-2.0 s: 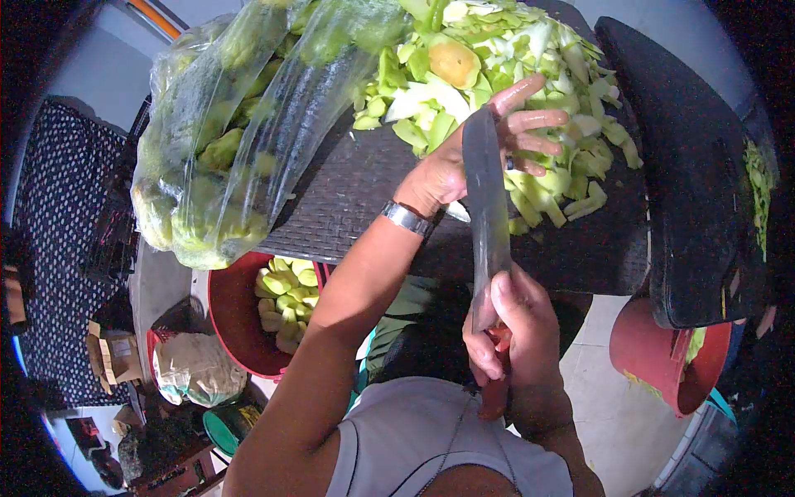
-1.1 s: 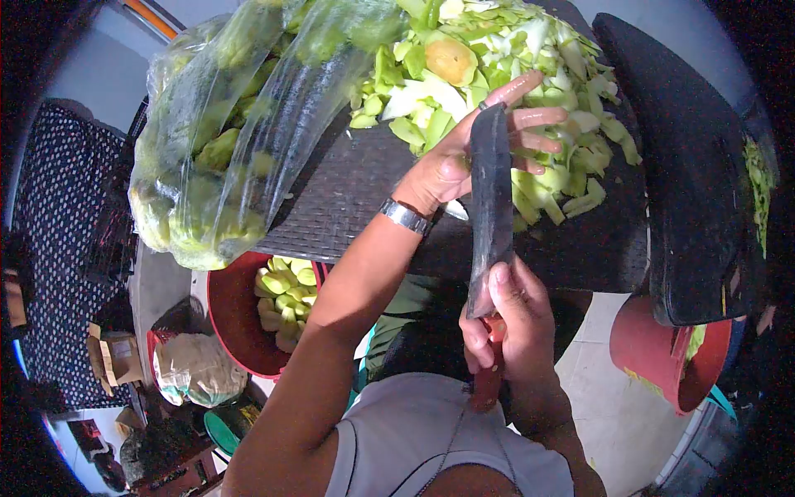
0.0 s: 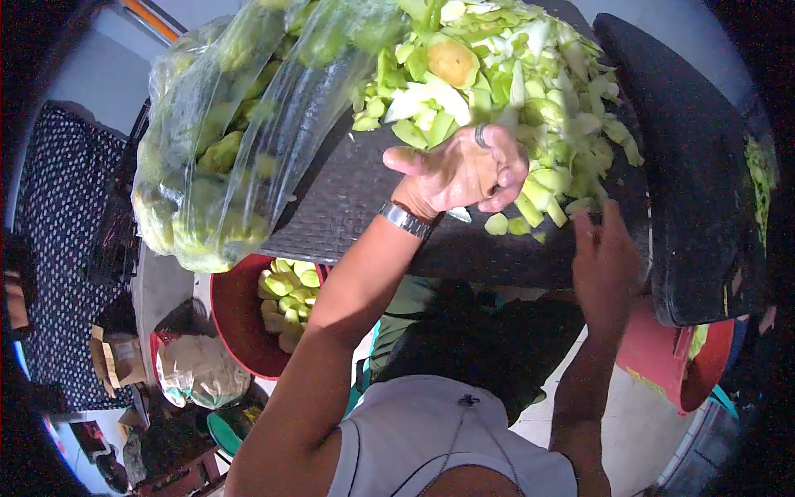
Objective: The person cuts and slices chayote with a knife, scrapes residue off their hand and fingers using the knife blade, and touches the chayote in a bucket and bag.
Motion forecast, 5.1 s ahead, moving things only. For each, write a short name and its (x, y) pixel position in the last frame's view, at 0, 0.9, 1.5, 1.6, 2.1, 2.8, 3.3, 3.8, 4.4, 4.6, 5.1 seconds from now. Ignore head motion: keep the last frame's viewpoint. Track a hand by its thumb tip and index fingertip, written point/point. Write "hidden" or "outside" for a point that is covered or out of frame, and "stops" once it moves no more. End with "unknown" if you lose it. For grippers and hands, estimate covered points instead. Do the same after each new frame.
large kitchen knife with red-brown handle: (498, 206) (503, 158) (503, 158) (503, 158) (503, 158) (503, 158) (503, 158) (503, 158) (503, 158) (503, 158) (525, 180)
left hand: (365, 158)/(503, 163) (439, 184)/(508, 145) (419, 179)/(513, 166) (404, 168)/(510, 168) (458, 180)/(514, 181) (420, 128)/(504, 195) (467, 128)/(455, 180) (467, 130)/(439, 187) (458, 121)/(421, 222) (430, 111)/(458, 231) (356, 100)/(517, 80)
right hand: (579, 219)/(601, 204) (447, 183)/(429, 159) (463, 166)/(457, 157) (466, 164)/(460, 152) (457, 194)/(444, 168) (463, 156)/(421, 111) (476, 136)/(454, 110) (473, 146)/(452, 121) (471, 139)/(466, 129) (480, 119)/(468, 116) (511, 163)/(515, 149)

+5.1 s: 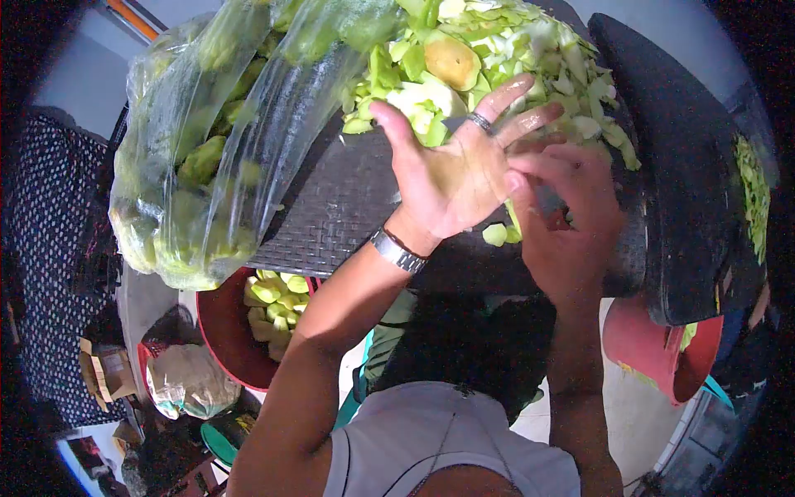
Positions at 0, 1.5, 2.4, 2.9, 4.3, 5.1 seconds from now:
large kitchen knife with red-brown handle: (547, 201) (538, 161) (542, 139) (551, 124) (493, 143) (497, 139)
left hand: (358, 105)/(529, 86) (333, 37)/outside (361, 37)/(439, 11) (372, 39)/(450, 14) (356, 45)/(423, 12) (357, 45)/(416, 15)
right hand: (524, 177)/(530, 163) (551, 204)/(545, 220) (551, 195)/(558, 192) (556, 169)/(570, 154) (520, 182)/(497, 197) (528, 179)/(530, 226)

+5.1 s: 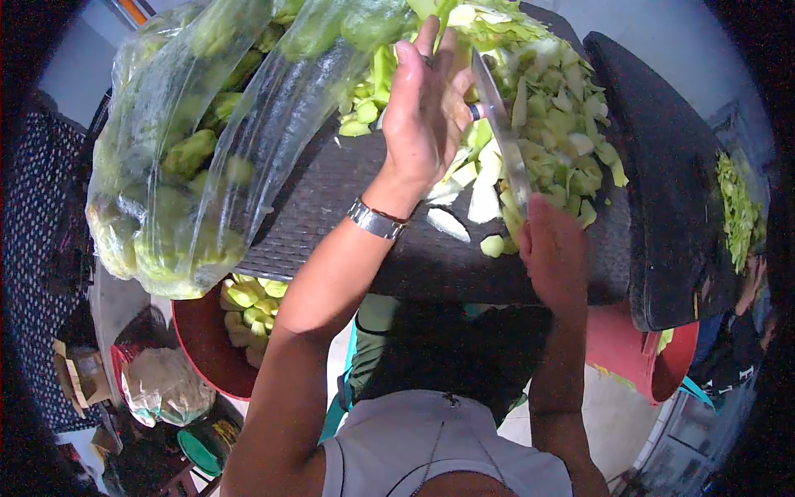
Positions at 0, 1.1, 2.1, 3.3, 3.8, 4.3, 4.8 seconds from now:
large kitchen knife with red-brown handle: (511, 155) (537, 162) (536, 169) (528, 76) (546, 78) (528, 103) (506, 117)
left hand: (394, 45)/(439, 21) (499, 120)/(435, 8) (494, 126)/(415, 14) (459, 82)/(437, 30) (429, 65)/(447, 28) (499, 126)/(453, 24) (398, 47)/(446, 36)
right hand: (536, 195)/(531, 240) (550, 199)/(541, 234) (540, 204)/(527, 234) (502, 138)/(517, 137) (517, 134)/(527, 136) (509, 135)/(520, 135) (521, 170)/(526, 167)

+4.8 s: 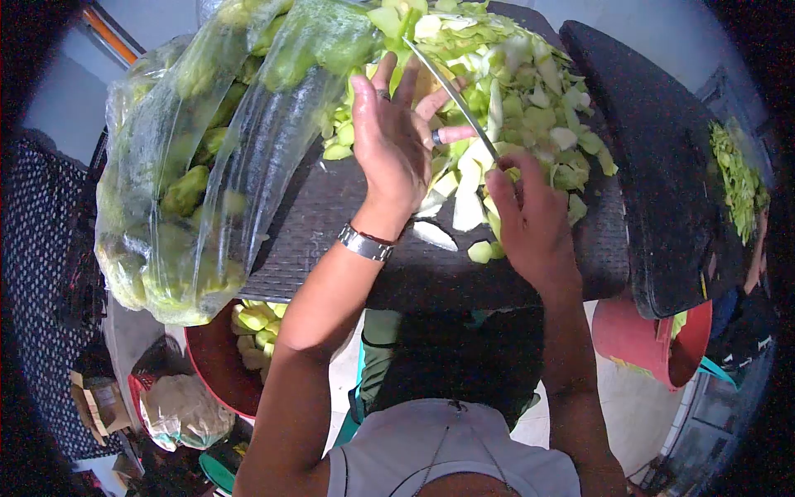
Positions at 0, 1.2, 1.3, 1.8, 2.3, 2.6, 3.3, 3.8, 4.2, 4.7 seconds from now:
large kitchen knife with red-brown handle: (475, 124) (497, 202) (493, 205) (480, 210) (472, 209) (471, 210) (458, 207) (464, 201) (460, 191) (445, 204)
left hand: (350, 76)/(406, 52) (310, 85)/(443, 54) (311, 84)/(444, 55) (317, 82)/(447, 56) (321, 79)/(442, 60) (324, 81)/(440, 61) (327, 83)/(437, 64) (335, 83)/(441, 68) (343, 84)/(449, 74) (332, 87)/(446, 71)
right hand: (493, 175)/(502, 170) (499, 278)/(500, 246) (496, 269)/(497, 247) (492, 247)/(487, 258) (490, 240)/(479, 251) (481, 246)/(475, 241) (457, 264)/(465, 236) (466, 245)/(472, 236) (463, 232)/(467, 217) (457, 256)/(463, 232)

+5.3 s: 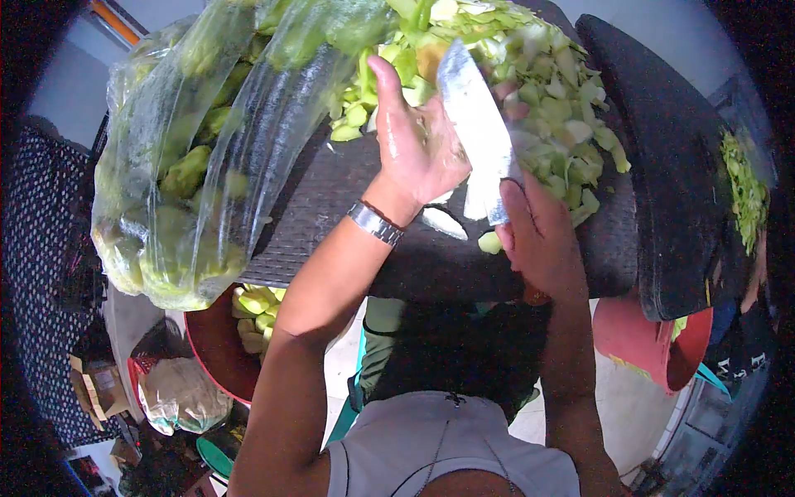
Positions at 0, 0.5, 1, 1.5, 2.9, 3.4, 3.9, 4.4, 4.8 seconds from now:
large kitchen knife with red-brown handle: (488, 149) (465, 176) (481, 153) (474, 174) (480, 164) (466, 190) (461, 197) (471, 186) (469, 183)
left hand: (352, 67)/(491, 66) (337, 70)/(490, 65) (327, 81)/(492, 66) (316, 87)/(492, 62) (333, 68)/(469, 53) (337, 64)/(459, 55) (333, 61)/(436, 49) (324, 60)/(432, 40) (331, 58)/(447, 44)
right hand: (498, 195)/(496, 190) (484, 211)/(483, 212) (502, 200)/(497, 192) (497, 209)/(491, 211) (483, 222)/(484, 206) (477, 228)/(478, 221) (478, 240)/(480, 228) (477, 231)/(478, 223) (477, 223)/(480, 213)

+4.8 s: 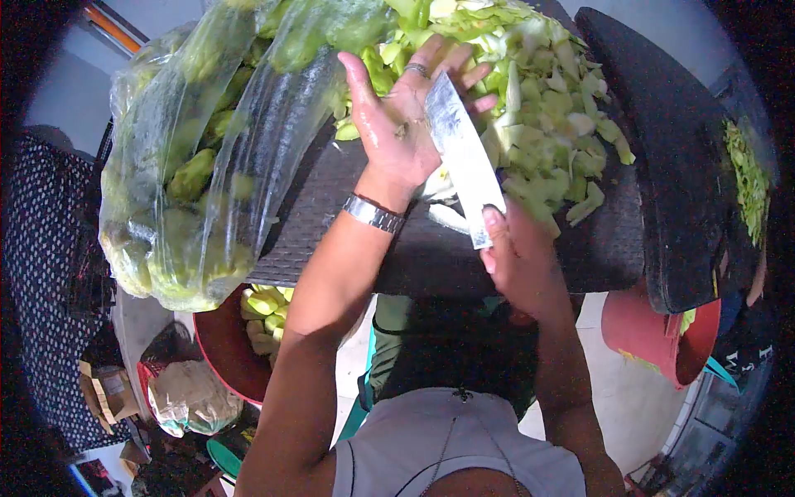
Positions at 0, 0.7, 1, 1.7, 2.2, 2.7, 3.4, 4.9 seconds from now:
large kitchen knife with red-brown handle: (473, 178) (489, 157) (485, 145) (487, 146) (478, 149) (480, 148) (480, 146) (474, 159)
left hand: (332, 59)/(446, 41) (321, 60)/(441, 38) (325, 54)/(459, 37) (336, 56)/(465, 44) (332, 59)/(459, 50) (334, 56)/(459, 50) (342, 56)/(464, 53) (352, 57)/(489, 69)
right hand: (482, 218)/(485, 207) (478, 227)/(487, 197) (494, 185)/(496, 186) (499, 190)/(502, 195) (491, 191)/(500, 193) (495, 199)/(504, 196) (496, 195)/(502, 191) (494, 200)/(497, 199)

